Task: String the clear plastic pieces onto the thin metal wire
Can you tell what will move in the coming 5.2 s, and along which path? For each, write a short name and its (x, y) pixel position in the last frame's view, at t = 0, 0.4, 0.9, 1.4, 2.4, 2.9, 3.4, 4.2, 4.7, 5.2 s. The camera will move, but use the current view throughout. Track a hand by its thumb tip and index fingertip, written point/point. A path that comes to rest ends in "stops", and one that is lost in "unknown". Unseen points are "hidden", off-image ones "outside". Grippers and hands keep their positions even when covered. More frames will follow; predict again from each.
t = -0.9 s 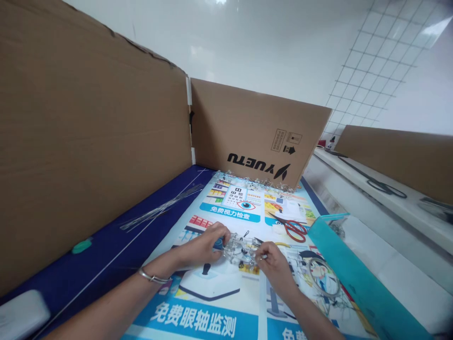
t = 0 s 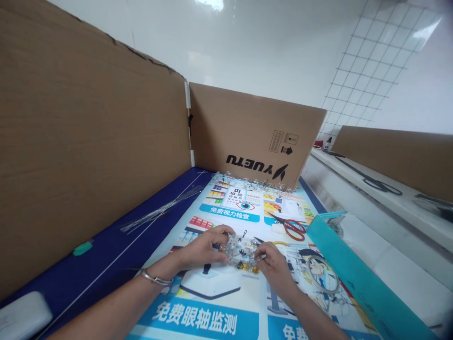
wire strung with clear plastic pieces: (241, 250) (230, 234) (232, 234) (240, 239) (240, 237) (240, 236) (242, 230) (248, 234) (258, 231) (250, 233)
left hand: (229, 263)/(221, 255) (217, 240)/(213, 236) (221, 241)/(230, 210) (228, 253)/(235, 230) (234, 238)/(237, 234) (230, 246)/(231, 242) (233, 233)/(238, 230) (250, 233)/(253, 237) (258, 222)/(257, 221) (249, 232)/(244, 229)
right hand: (260, 259)/(256, 258) (247, 241)/(243, 241) (248, 240)/(244, 238) (252, 245)/(245, 232) (252, 243)/(247, 231) (251, 243)/(249, 227) (257, 234)/(256, 226) (249, 238)/(248, 234) (260, 231)/(257, 228) (255, 232)/(253, 231)

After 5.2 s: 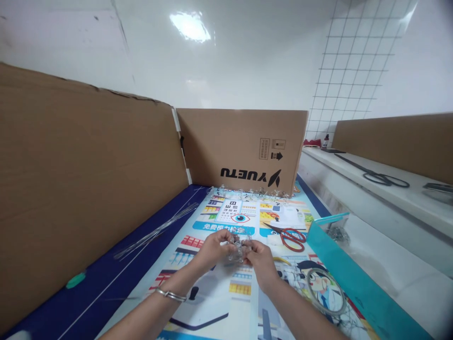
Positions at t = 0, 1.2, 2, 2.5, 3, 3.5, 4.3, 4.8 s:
left hand: (236, 247)/(231, 245) (236, 254)/(238, 243) (236, 253)/(236, 247) (235, 252)/(236, 245) (236, 254)/(236, 248) (229, 250)/(230, 247) (222, 249)/(228, 246) (224, 249)/(231, 247)
right hand: (243, 247)/(242, 245) (242, 251)/(240, 244) (240, 253)/(242, 247) (240, 254)/(241, 247) (241, 255)/(241, 247) (239, 258)/(244, 232) (239, 257)/(244, 233) (242, 254)/(242, 239)

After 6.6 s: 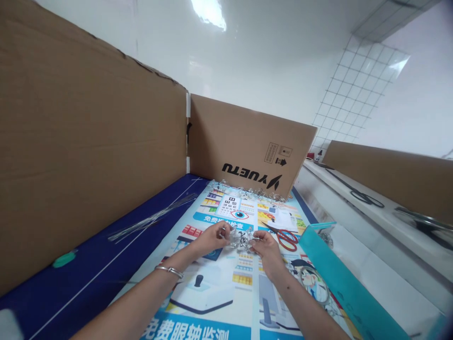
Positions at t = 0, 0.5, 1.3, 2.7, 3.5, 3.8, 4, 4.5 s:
wire strung with clear plastic pieces: (241, 240) (240, 240) (239, 237) (244, 246) stops
left hand: (230, 242)/(229, 236) (229, 235)/(227, 231) (229, 230)/(227, 226) (242, 248)/(248, 239) (241, 249)/(248, 247) (241, 249)/(248, 246) (237, 247)/(246, 245) (234, 244)/(241, 247)
right hand: (253, 242)/(257, 235) (254, 242)/(257, 235) (256, 241)/(258, 235) (246, 252)/(248, 242) (249, 253)/(248, 237) stops

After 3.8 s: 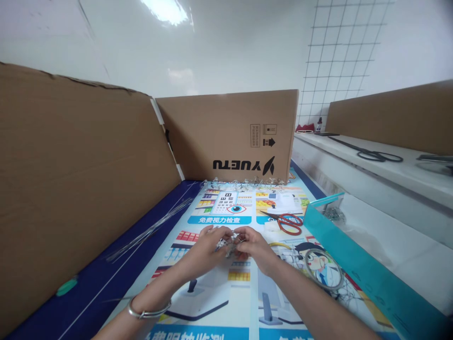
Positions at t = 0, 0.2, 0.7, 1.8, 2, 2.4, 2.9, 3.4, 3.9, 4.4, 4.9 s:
wire strung with clear plastic pieces: (230, 245) (230, 244) (229, 244) (227, 246) (227, 247) (228, 247) (224, 246) (222, 246) (222, 247) (217, 243) (221, 237)
left hand: (227, 245)/(234, 240) (223, 244)/(232, 240) (219, 242)/(228, 243) (215, 250)/(231, 241) (214, 251)/(232, 240) (215, 249)/(233, 240) (213, 249)/(226, 238) (210, 250)/(225, 239) (209, 254)/(224, 238) (194, 248)/(206, 231) (202, 246)/(207, 232)
right hand: (238, 247)/(236, 232) (238, 245)/(236, 232) (235, 246)/(235, 233) (234, 244)/(234, 232) (234, 245)/(233, 232) (235, 250)/(233, 234) (233, 249)/(238, 236) (233, 248)/(235, 242) (235, 258)/(236, 252) (239, 253)/(239, 249) (240, 248)/(236, 237)

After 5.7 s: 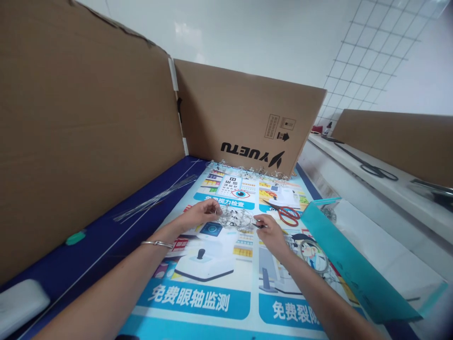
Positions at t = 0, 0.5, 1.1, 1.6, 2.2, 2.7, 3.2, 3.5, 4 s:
wire strung with clear plastic pieces: (236, 219) (237, 219) (236, 218) (235, 218) (236, 219) (236, 219) (238, 219) (240, 214) (245, 207)
left hand: (219, 217)/(220, 212) (220, 217)/(220, 211) (219, 217)/(220, 211) (220, 217)/(220, 211) (219, 220)/(223, 208) (219, 220)/(222, 212) (219, 218)/(223, 212) (221, 212)/(227, 206) (229, 201)/(232, 192)
right hand: (261, 232)/(255, 219) (265, 229)/(260, 224) (260, 234)/(252, 230) (259, 233)/(251, 231) (249, 234)/(249, 218) (246, 234)/(248, 225) (256, 227)/(255, 223) (256, 221)/(257, 218) (264, 214)/(264, 207)

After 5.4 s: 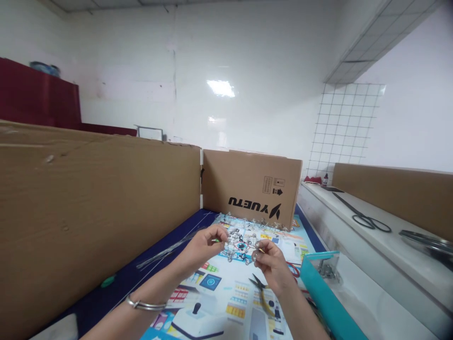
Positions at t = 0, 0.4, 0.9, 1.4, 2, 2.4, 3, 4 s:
wire strung with clear plastic pieces: (241, 246) (239, 234) (236, 221) (237, 221) (237, 221) (236, 223) stops
left hand: (224, 246)/(224, 243) (220, 233)/(225, 235) (219, 225)/(224, 222) (221, 228)/(223, 225) (226, 225)/(224, 221) (226, 226)/(226, 224) (232, 229)/(232, 229) (227, 228)/(226, 229)
right hand: (257, 255)/(260, 247) (255, 243)/(260, 236) (247, 229)/(252, 224) (250, 228)/(254, 223) (252, 224)/(253, 217) (250, 225)/(250, 221) stops

